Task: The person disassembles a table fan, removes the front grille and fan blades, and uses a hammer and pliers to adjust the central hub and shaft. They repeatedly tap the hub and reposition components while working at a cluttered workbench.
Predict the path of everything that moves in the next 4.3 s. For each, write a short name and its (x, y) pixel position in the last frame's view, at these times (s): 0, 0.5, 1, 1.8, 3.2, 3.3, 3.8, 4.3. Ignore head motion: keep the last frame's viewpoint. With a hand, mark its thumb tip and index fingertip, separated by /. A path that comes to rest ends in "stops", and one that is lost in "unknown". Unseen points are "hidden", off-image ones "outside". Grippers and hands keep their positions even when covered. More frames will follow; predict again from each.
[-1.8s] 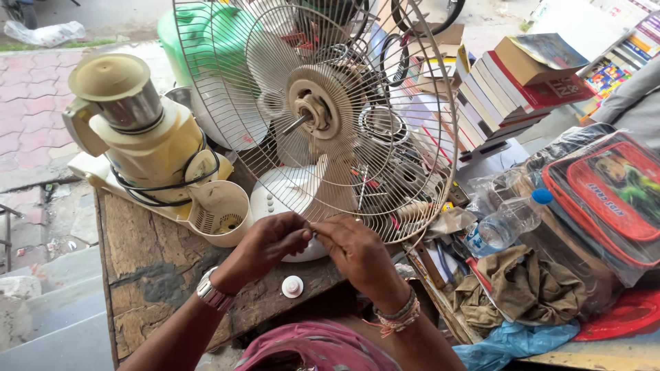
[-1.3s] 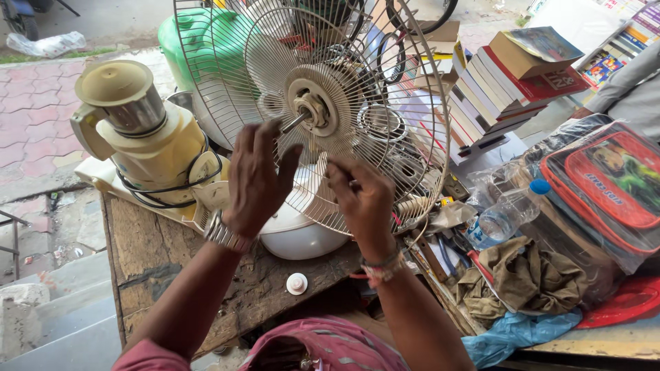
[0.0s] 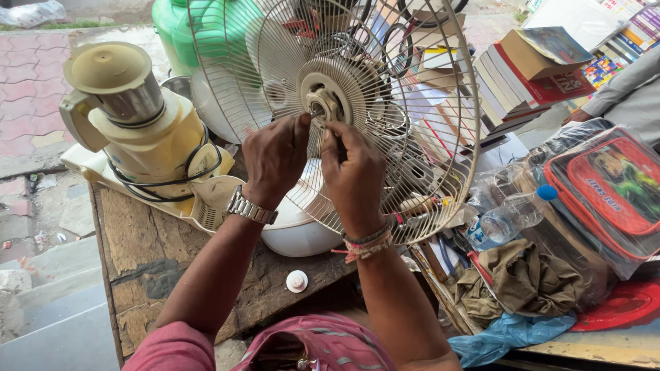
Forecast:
small metal pin: (322, 125) (323, 147) (330, 128) (321, 114) (324, 127) (324, 127) (323, 129) (318, 115)
left hand: (308, 117)/(294, 140) (307, 117)/(291, 134) (310, 123)/(297, 131) (313, 126)/(299, 130) (316, 136)/(318, 130) (318, 136)/(318, 130) (313, 135)/(309, 122) (306, 130)/(299, 126)
right hand: (326, 132)/(328, 123) (331, 149)/(335, 151) (333, 135)/(337, 132) (322, 118)/(333, 113) (331, 137)/(330, 127) (330, 136)/(328, 127) (334, 134)/(330, 129) (321, 122)/(323, 109)

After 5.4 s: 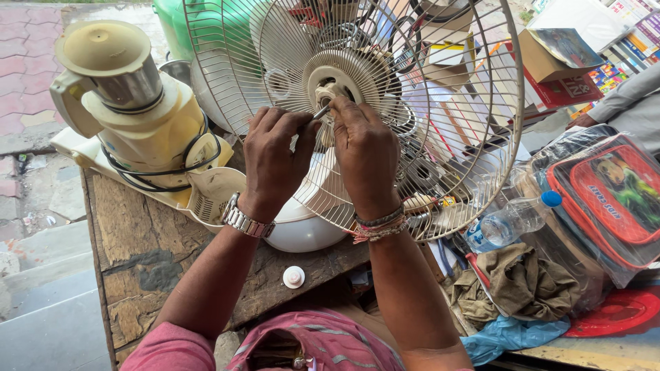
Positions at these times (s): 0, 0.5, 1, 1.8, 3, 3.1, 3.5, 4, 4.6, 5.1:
white table fan with wire grille: (338, 113) (340, 124) (343, 138) stops
small metal pin: (329, 106) (317, 159) (308, 202) (309, 209) (309, 210) (308, 210) (307, 216) (300, 234) (304, 277) (323, 291)
left hand: (316, 123)/(309, 120) (310, 122)/(302, 116) (300, 216)/(299, 207) (304, 213)/(305, 206) (302, 217)/(306, 209) (298, 216)/(306, 209) (296, 217)/(303, 214) (291, 235)/(295, 236) (302, 275)/(301, 279) (319, 288)/(319, 292)
right hand: (331, 113)/(335, 99) (316, 170)/(315, 164) (321, 208)/(318, 202) (321, 213)/(315, 204) (315, 220)/(316, 208) (312, 224)/(314, 212) (308, 228)/(315, 208) (305, 239)/(308, 230) (436, 255)/(441, 251) (473, 254)/(477, 248)

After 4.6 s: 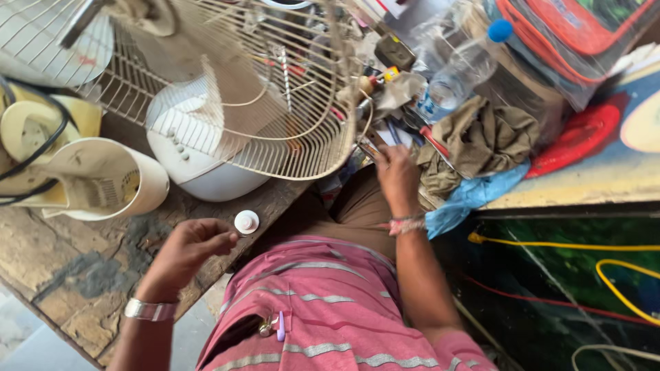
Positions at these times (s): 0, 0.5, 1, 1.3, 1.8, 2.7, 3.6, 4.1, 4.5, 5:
small metal pin: (238, 236) (268, 239) hidden hidden hidden hidden hidden hidden hidden hidden
red-handled pliers: (435, 144) (436, 135) (437, 126) (476, 63) (344, 213) (312, 211) (379, 169) (388, 114) (431, 40) (332, 197)
left hand: (234, 236)/(238, 239) (262, 238)/(266, 241) (255, 226)/(259, 230) (247, 214)/(251, 218) (267, 191)/(275, 193) (275, 168)/(274, 169) (299, 181)/(290, 170) (302, 191)/(290, 178) (300, 192)/(289, 181) (292, 182)/(290, 173)
right hand: (377, 152)/(381, 145) (419, 133)/(422, 124) (428, 127)/(442, 124) (483, 84)/(473, 74) (341, 226)/(333, 209) (307, 236)/(303, 217) (376, 182)/(372, 184) (374, 127)/(390, 159) (422, 70)/(415, 97) (334, 213)/(344, 219)

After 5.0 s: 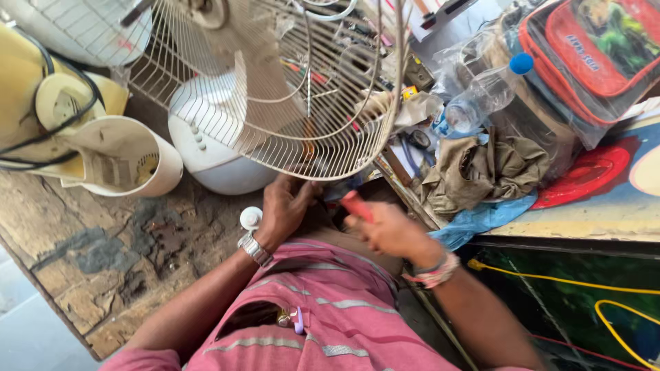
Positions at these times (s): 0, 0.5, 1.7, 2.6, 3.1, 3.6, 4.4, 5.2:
white table fan with wire grille: (245, 57) (245, 57) (245, 57) (245, 57) (205, 19) (202, 19) stops
small metal pin: hidden hidden (240, 175) (180, 46) (134, 10) hidden hidden hidden
red-handled pliers: (351, 203) (312, 206) (286, 198) (282, 206) stops
left hand: (314, 183)/(312, 174) (270, 182)/(272, 176) (234, 183)/(235, 175) (116, 32)/(72, 22) (132, 37)/(121, 45) (134, 39)/(123, 43) (134, 35)/(126, 46) (132, 31)/(108, 18)
right hand: (351, 218)/(359, 226) (311, 230)/(326, 236) (283, 211)/(279, 203) (192, 63)/(193, 52) (148, 18)/outside (154, 18)/outside (160, 19)/outside (155, 14)/outside

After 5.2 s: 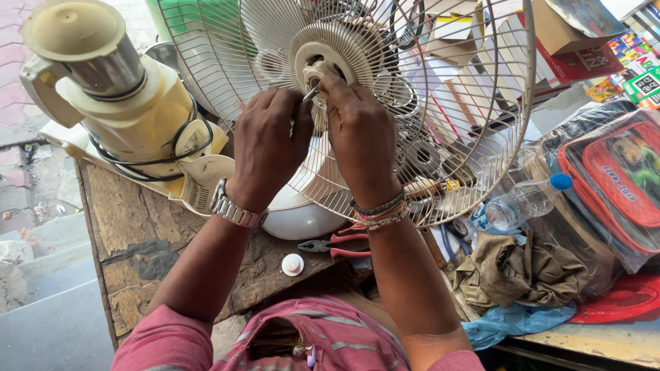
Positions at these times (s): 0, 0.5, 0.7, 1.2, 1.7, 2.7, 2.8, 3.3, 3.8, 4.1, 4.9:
white table fan with wire grille: (332, 98) (332, 99) (335, 108) (339, 116) (337, 116) (333, 115) (334, 114) (333, 113) stops
ball-peen hammer with wooden handle: hidden hidden hidden hidden (434, 232) (470, 266) (395, 209) (351, 125) (344, 126) (341, 126) (376, 113)
left hand: (312, 103)/(302, 94) (319, 102)/(315, 90) (317, 99)/(315, 90) (312, 89)/(313, 89) (306, 88)/(309, 89) (313, 95)/(307, 93) (313, 94)/(309, 92) (308, 95)/(304, 93) (308, 95)/(303, 89) stops
right hand: (327, 96)/(324, 73) (326, 99)/(324, 80) (323, 198)/(324, 191) (412, 234)/(422, 227) (431, 233)/(439, 222) (423, 294)/(462, 248) (380, 260)/(414, 217) (349, 169)/(373, 129) (349, 173)/(366, 136) (349, 173)/(365, 133) (372, 174)/(397, 130)

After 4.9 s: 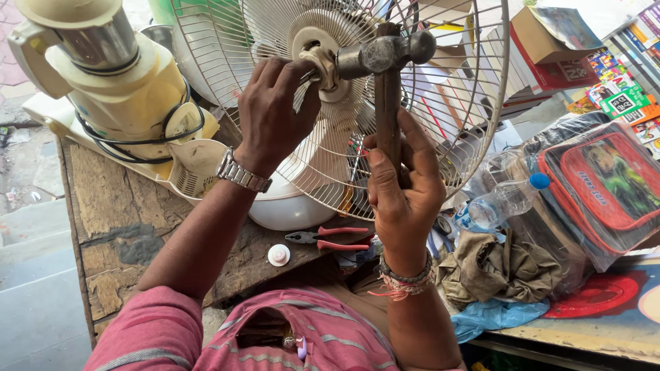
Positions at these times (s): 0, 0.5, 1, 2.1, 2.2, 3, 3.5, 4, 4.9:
ball-peen hammer with wooden handle: (387, 93) (382, 96) (373, 97) (380, 96) (383, 98) (376, 101) (372, 98) (357, 98) (378, 91)
left hand: (316, 81)/(310, 68) (317, 76)/(314, 68) (318, 77)/(314, 69) (315, 78)/(311, 72) (315, 76)/(312, 73) (318, 76)/(314, 69) (308, 84)/(300, 79) (304, 89)/(295, 96) (298, 91)/(293, 97)
right hand: (376, 155)/(401, 114) (373, 155)/(398, 116) (362, 155)/(384, 116) (370, 159)/(395, 122) (373, 160)/(397, 122) (368, 157)/(391, 119) (367, 156)/(390, 117) (362, 154)/(378, 115) (366, 156)/(384, 121)

